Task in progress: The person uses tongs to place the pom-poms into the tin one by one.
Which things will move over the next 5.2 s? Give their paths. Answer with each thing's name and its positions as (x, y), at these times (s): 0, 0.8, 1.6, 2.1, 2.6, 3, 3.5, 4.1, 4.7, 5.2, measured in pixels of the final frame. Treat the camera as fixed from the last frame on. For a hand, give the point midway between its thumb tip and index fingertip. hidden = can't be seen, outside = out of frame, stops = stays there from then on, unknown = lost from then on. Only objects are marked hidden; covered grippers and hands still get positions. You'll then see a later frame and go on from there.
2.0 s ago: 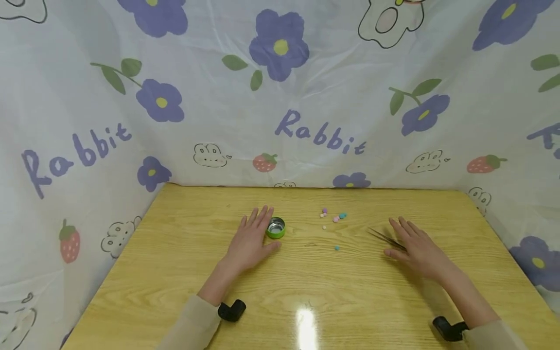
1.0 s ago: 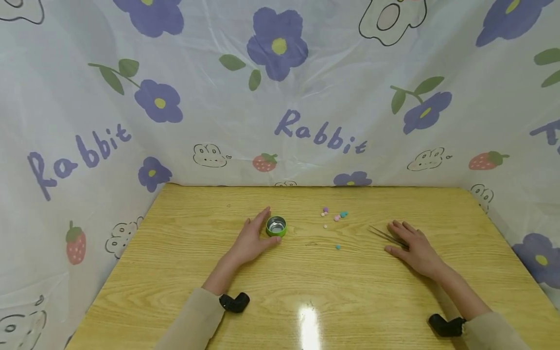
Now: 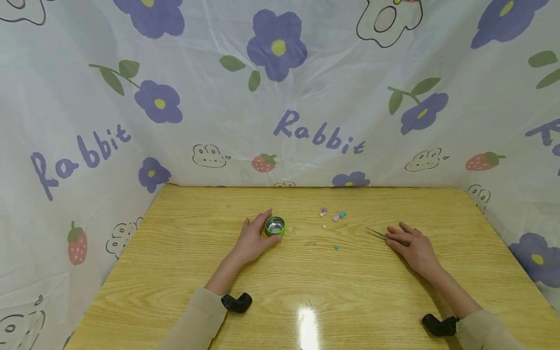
metal tweezers: (385, 237) (384, 235) (382, 223) (380, 222) (375, 220) (366, 220) (364, 220) (362, 219) stops
right hand: (377, 237) (375, 235) (371, 224) (370, 222) (364, 220) (357, 220) (355, 220) stops

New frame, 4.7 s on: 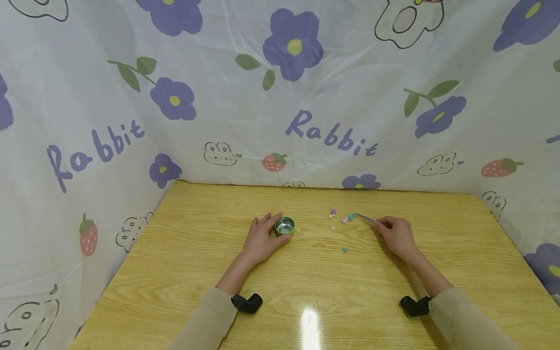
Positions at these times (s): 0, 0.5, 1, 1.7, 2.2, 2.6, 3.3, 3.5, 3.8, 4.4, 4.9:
metal tweezers: (373, 222) (369, 222) (351, 220) (313, 224) (307, 227) (312, 225) (332, 222) (339, 221) (355, 223) (371, 224) (373, 223)
small mint green pom-pom: (350, 219) (350, 215) (333, 214) (294, 219) (286, 229) hidden hidden hidden hidden hidden hidden
right hand: (364, 222) (361, 222) (341, 222) (305, 226) (299, 227) (303, 226) (323, 222) (332, 222) (344, 223) (360, 223) (363, 221)

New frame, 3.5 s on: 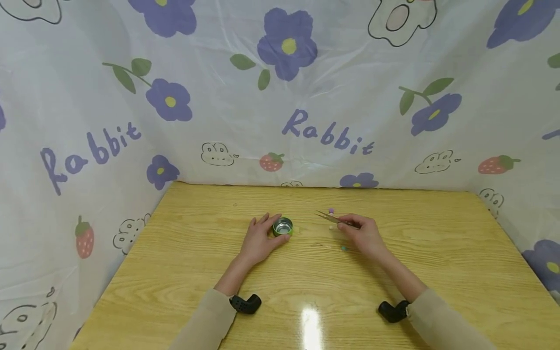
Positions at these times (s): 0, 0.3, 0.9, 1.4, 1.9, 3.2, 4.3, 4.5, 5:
metal tweezers: (337, 220) (352, 222) (369, 223) (371, 222) (371, 222) (371, 222) (355, 219) (352, 218) (336, 216)
large blue pom-pom: (349, 216) (349, 216) (349, 216) (349, 216) (349, 216) (350, 216) (333, 214) (330, 213) (315, 211)
right hand: (329, 222) (342, 222) (358, 222) (361, 220) (361, 220) (361, 222) (345, 219) (342, 219) (327, 217)

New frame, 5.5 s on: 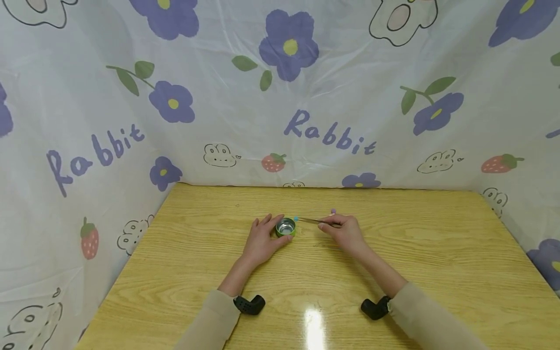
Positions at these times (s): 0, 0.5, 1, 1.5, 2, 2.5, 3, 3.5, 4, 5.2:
metal tweezers: (318, 223) (312, 223) (312, 224) (317, 221) (323, 218) (339, 202) (348, 205) (353, 210) (354, 213) (353, 214)
large blue pom-pom: (296, 219) (290, 221) (286, 230) stops
right hand: (311, 223) (304, 224) (303, 224) (308, 222) (315, 219) (329, 204) (339, 206) (344, 210) (345, 213) (344, 216)

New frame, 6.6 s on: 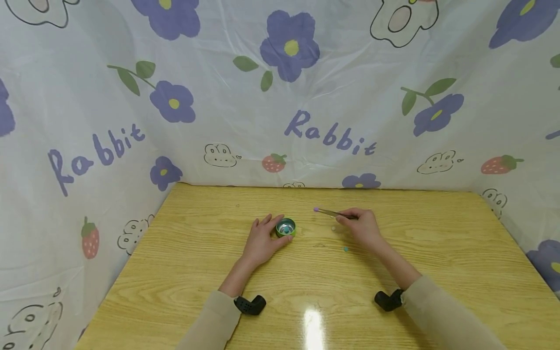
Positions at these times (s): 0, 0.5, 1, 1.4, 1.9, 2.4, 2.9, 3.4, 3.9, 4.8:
metal tweezers: (338, 214) (322, 220) (315, 226) (313, 228) (314, 228) (318, 225) (329, 221) (350, 219) (360, 220) (367, 226)
purple pom-pom: (317, 209) (300, 217) (293, 223) (291, 226) (289, 230) (289, 230) hidden hidden hidden hidden
right hand: (329, 216) (314, 222) (307, 228) (305, 229) (306, 229) (310, 228) (320, 223) (339, 219) (350, 220) (356, 226)

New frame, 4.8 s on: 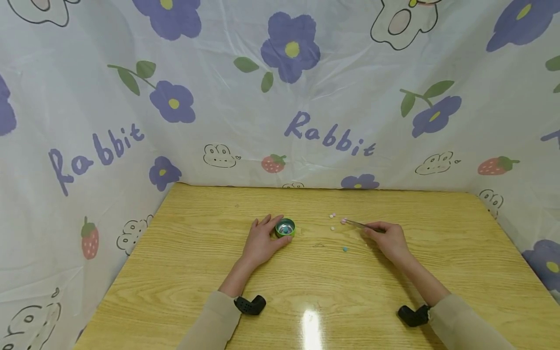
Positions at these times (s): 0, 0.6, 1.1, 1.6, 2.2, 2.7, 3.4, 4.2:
metal tweezers: (366, 227) (365, 226) (365, 227) (362, 222) (351, 216) (337, 213) (317, 220) (313, 225)
large pink pom-pom: (344, 221) (344, 221) (344, 222) (340, 217) (329, 211) (314, 208) (294, 217) (287, 228)
right hand: (355, 226) (354, 227) (354, 227) (352, 223) (342, 217) (328, 215) (309, 222) (305, 226)

